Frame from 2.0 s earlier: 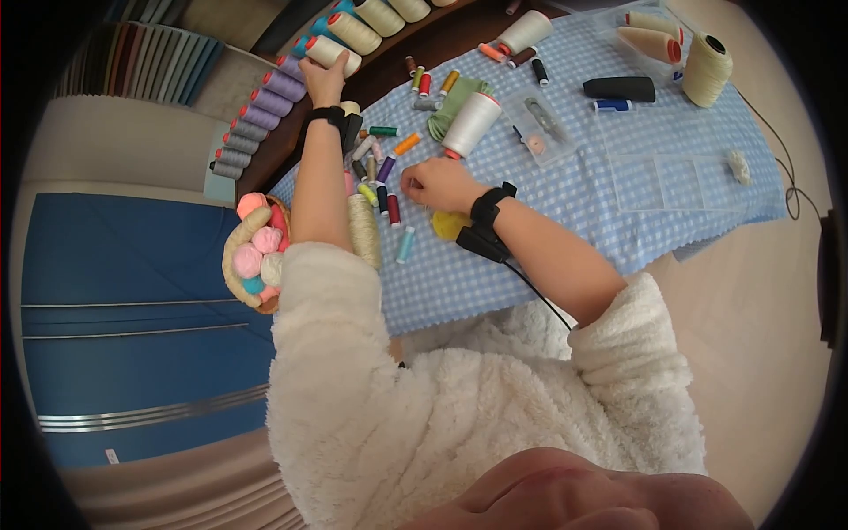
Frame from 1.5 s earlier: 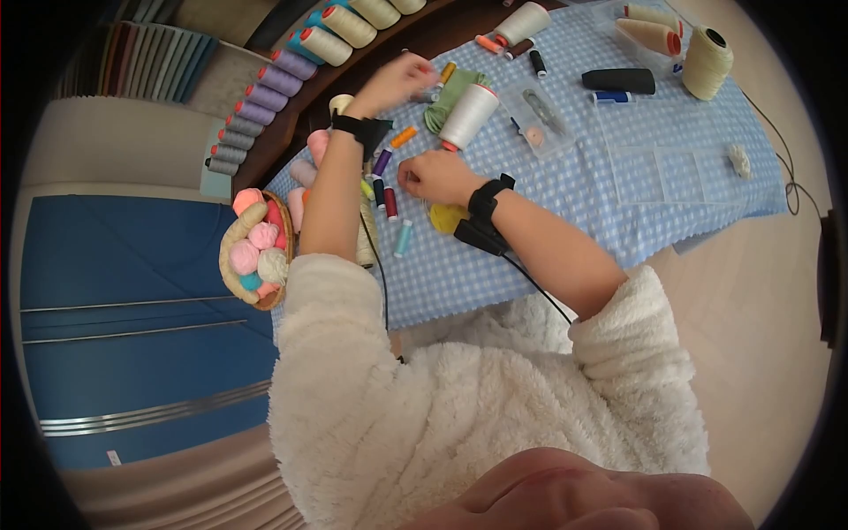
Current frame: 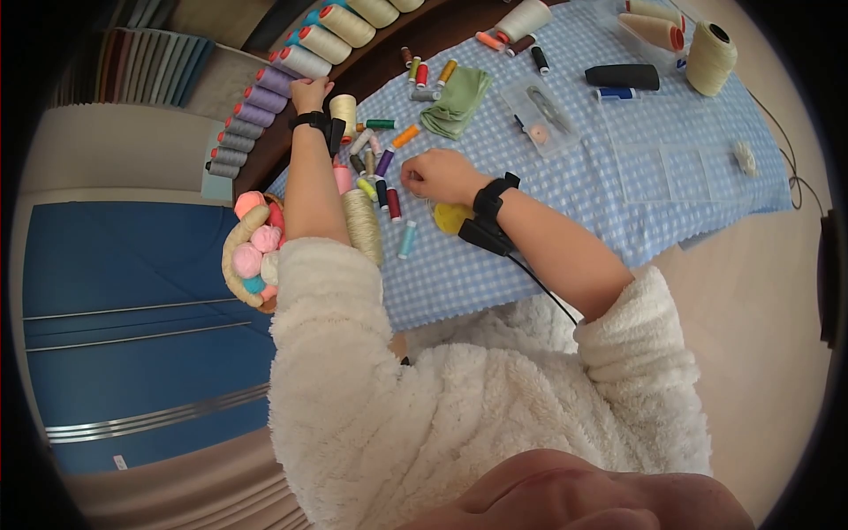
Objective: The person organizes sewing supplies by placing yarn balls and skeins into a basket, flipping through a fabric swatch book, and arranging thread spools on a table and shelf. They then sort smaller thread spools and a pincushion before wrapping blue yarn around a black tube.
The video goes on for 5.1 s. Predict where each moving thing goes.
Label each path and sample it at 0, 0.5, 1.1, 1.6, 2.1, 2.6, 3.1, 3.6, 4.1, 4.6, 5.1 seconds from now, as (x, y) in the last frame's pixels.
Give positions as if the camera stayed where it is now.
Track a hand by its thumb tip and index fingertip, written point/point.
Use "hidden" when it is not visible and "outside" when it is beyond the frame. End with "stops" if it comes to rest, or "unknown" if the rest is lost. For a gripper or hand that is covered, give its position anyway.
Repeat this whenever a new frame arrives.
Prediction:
white thread cone: (525, 20) (526, 16) (377, 35) (291, 82) stops
peach thread cone: (652, 30) (652, 30) (652, 30) (652, 30) (652, 30) (652, 30) (498, 22) (326, 76) (274, 108) (270, 101) (270, 101)
pink thread cone: (324, 149) (324, 149) (324, 149) (324, 149) (324, 149) (324, 149) (324, 149) (324, 149) (324, 149) (324, 150) (254, 132)
left hand: (322, 73)/(316, 75) (516, 38)/(492, 17) (374, 24)/(358, 21) (285, 70)/(276, 75) (310, 85)/(304, 88) (645, 34)/(643, 0) outside (324, 79)/(321, 77) (273, 96)/(255, 108) (332, 140)/(307, 141) (262, 130)/(247, 136)
right hand: (411, 184)/(411, 183) (409, 184)/(407, 175) (411, 186)/(411, 183) (412, 185)/(411, 184) (409, 185)/(409, 184) (407, 169)/(400, 157) (410, 167)/(400, 152) (413, 185)/(411, 183) stops

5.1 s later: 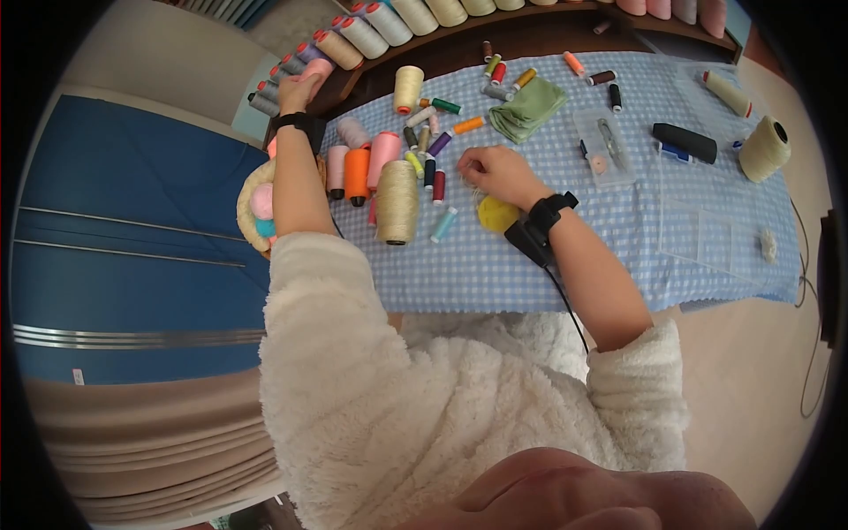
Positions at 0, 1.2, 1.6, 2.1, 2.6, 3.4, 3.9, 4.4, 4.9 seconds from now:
pale yellow thread cone: (407, 87) (404, 87) (319, 88) (304, 84) (285, 92) stops
pale mauve thread cone with red core: (352, 132) (352, 132) (352, 132) (352, 132) (352, 132) (362, 115) (287, 101) (291, 92) (286, 94)
left hand: (321, 75)/(303, 78) (405, 95)/(381, 81) (310, 74)/(295, 70) (303, 72)/(288, 62) (357, 111)/(345, 109) (365, 124)/(353, 105) (284, 92)/(264, 91) (300, 94)/(276, 96) (357, 145)/(340, 133)

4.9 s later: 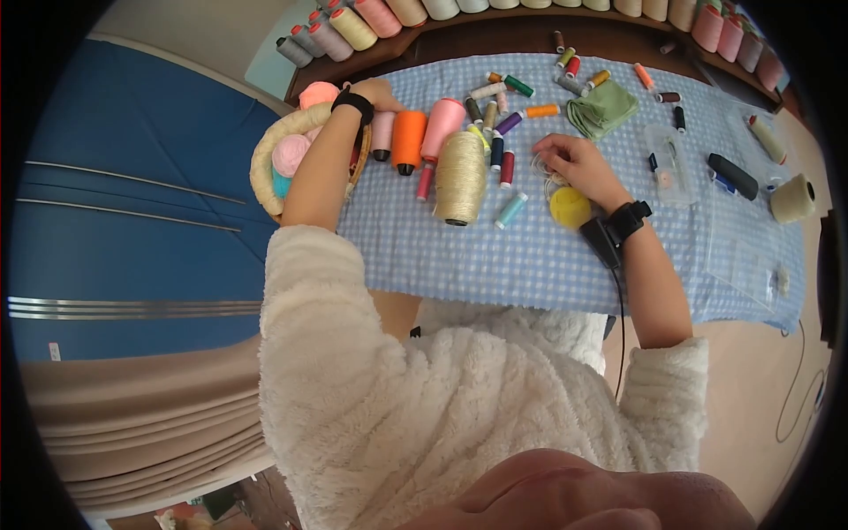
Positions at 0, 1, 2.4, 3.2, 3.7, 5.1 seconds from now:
light pink thread cone with black core: (383, 134) (313, 55) stops
orange thread cone: (408, 139) (408, 139) (328, 30) (371, 30) stops
pink thread cone: (443, 126) (443, 126) (443, 126) (444, 126) (343, 22) (339, 41)
large glossy beige thread cone: (461, 178) (461, 178) (461, 178) (461, 178) (461, 178) (418, 113)
left hand: (405, 109)/(384, 93) (325, 60)/(315, 63) (345, 29)/(338, 25) (460, 108)/(437, 97) (328, 26)/(331, 26) (426, 103)/(401, 64)

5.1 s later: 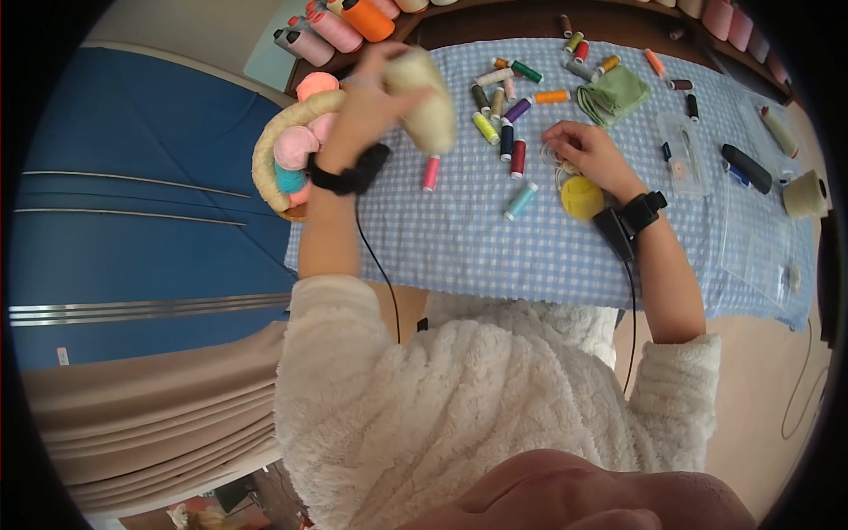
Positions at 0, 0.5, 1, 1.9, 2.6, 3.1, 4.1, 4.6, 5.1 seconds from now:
large glossy beige thread cone: (421, 101) (272, 60) (284, 60) stops
green cloth: (612, 95) (612, 95) (612, 95) (612, 95) (612, 95) (614, 93) (480, 33) (443, 86) (443, 86)
small red spool: (582, 50) (582, 50) (582, 50) (582, 50) (577, 64) (568, 69) (547, 82) stops
small light brown spool: (566, 24) (566, 24) (566, 24) (566, 24) (567, 55) (562, 56) (553, 60) stops
small hot pink spool: (431, 172) (431, 172) (431, 172) (431, 172) (431, 172) (431, 172) (431, 172) (431, 172) (466, 132)
left hand: (429, 90)/(402, 51) (273, 44)/(246, 47) (272, 39)/(239, 41) (556, 63)/(548, 41) (561, 44)/(569, 39) (610, 73)/(615, 66) (484, 25)/(478, 6) (467, 129)/(448, 108) (470, 142)/(474, 120)
right hand: (554, 145)/(547, 141) (555, 145)/(548, 142) (555, 145)/(548, 141) (561, 136)/(554, 128) (562, 141)/(556, 134) (567, 137)/(559, 131) (562, 140)/(556, 135) (574, 123)/(567, 113) (577, 115)/(570, 104)

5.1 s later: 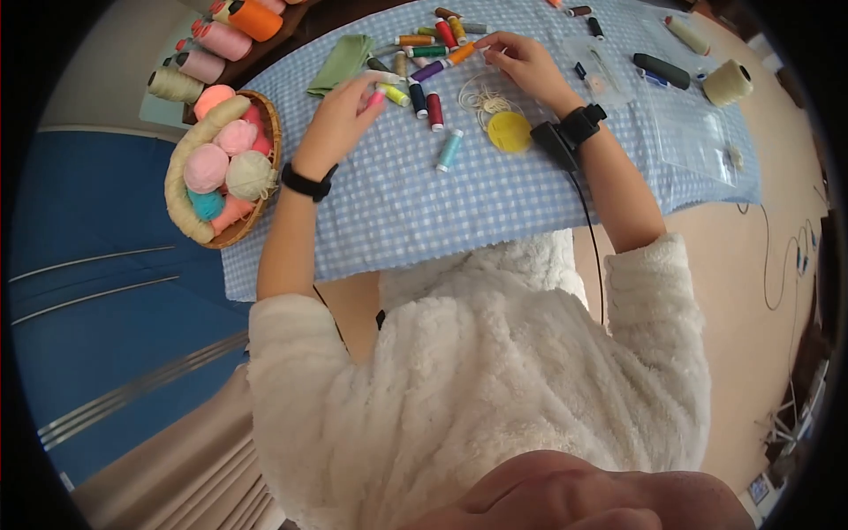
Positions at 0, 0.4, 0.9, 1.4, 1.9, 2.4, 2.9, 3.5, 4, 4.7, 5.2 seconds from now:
small light blue spool: (449, 150) (449, 150) (449, 150) (467, 123) (450, 85) (450, 82) (454, 85) (454, 85) (454, 85) (454, 85) (477, 115)
tangle of cream string: (489, 101) (494, 101) (458, 3) (478, 42) stops
round yellow case: (509, 131) (509, 131) (519, 131) (537, 106) (509, 95) (509, 95) (509, 95) (509, 95) (509, 95) (509, 95) (511, 106)
small salmon spool: outside outside outside outside outside outside outside (458, 65) (458, 65) (458, 65) (459, 97)
small dark brown spool: (579, 11) (579, 11) (579, 11) (579, 11) (579, 11) (586, 10) (557, 39) (505, 97) stops
small black spool: (595, 28) (595, 28) (595, 28) (595, 28) (595, 28) (595, 28) (595, 28) (595, 28) (595, 28) (595, 28) (554, 36)
left hand: (383, 107)/(381, 85) (480, 111)/(490, 89) (454, 21)/(455, 6) (468, 132)/(478, 111) (459, 93)/(464, 73) (456, 89)/(455, 74) (457, 87)/(454, 73) (456, 88)/(455, 72) (454, 87)/(459, 66) (434, 60)/(421, 42) (429, 58)/(418, 37)
right hand: (485, 55)/(474, 47) (507, 118)/(501, 83) (517, 124)/(516, 107) (548, 95)/(536, 80) (586, 44)/(585, 24) (584, 16)/(580, 6) outside outside outside (475, 27)/(474, 14) (438, 82)/(421, 54)

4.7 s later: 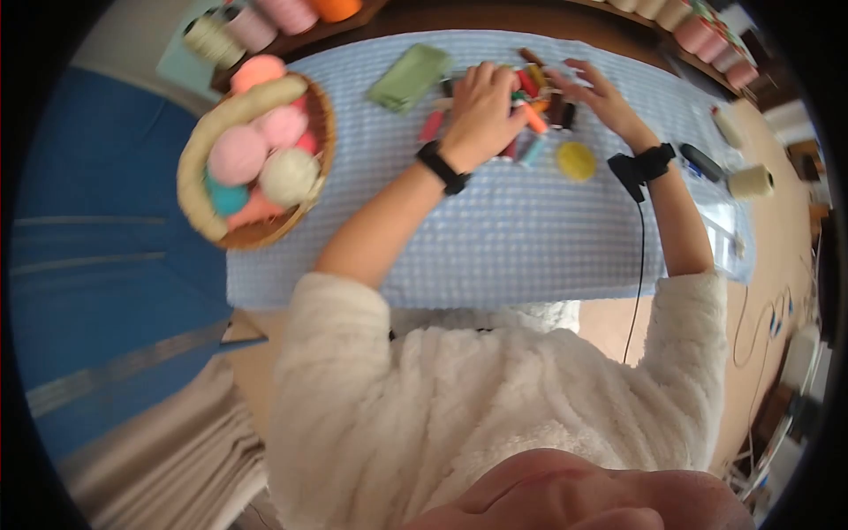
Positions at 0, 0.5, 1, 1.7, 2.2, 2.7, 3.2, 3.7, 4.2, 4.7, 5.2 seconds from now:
small light blue spool: (533, 151) (545, 174) stops
small salmon spool: (531, 118) (533, 151) (537, 153) (544, 156) stops
small burgundy spool: (509, 148) (509, 148) (524, 179) (515, 181) (515, 181) (515, 181) (515, 181) (515, 181) (515, 181) (515, 181) hidden
black thread cone: (702, 162) (702, 162) (702, 162) (703, 163) (703, 142) (611, 70) stops
small royal blue spool: (693, 168) (693, 168) (693, 168) (693, 168) (693, 168) (693, 168) (693, 168) (686, 152) (580, 107) (568, 112) (568, 112)
left hand: (523, 109)/(517, 86) (514, 102)/(507, 75) (551, 154)/(566, 112) (548, 168)/(567, 125) (551, 169)/(570, 125) (548, 168)/(568, 125) (548, 168)/(568, 124) (549, 168)/(569, 124) (549, 167)/(571, 125) (547, 166)/(569, 124) (550, 167)/(568, 119)
right hand: (563, 84)/(560, 67) (521, 132)/(511, 97) (546, 187)/(560, 127) (713, 183)/(713, 174) (704, 157)/(711, 143) (594, 73)/(619, 56) (680, 123)/(681, 112) (684, 150)/(688, 144) (581, 115)/(584, 98) (716, 110)/(723, 104) (725, 127)/(729, 118)

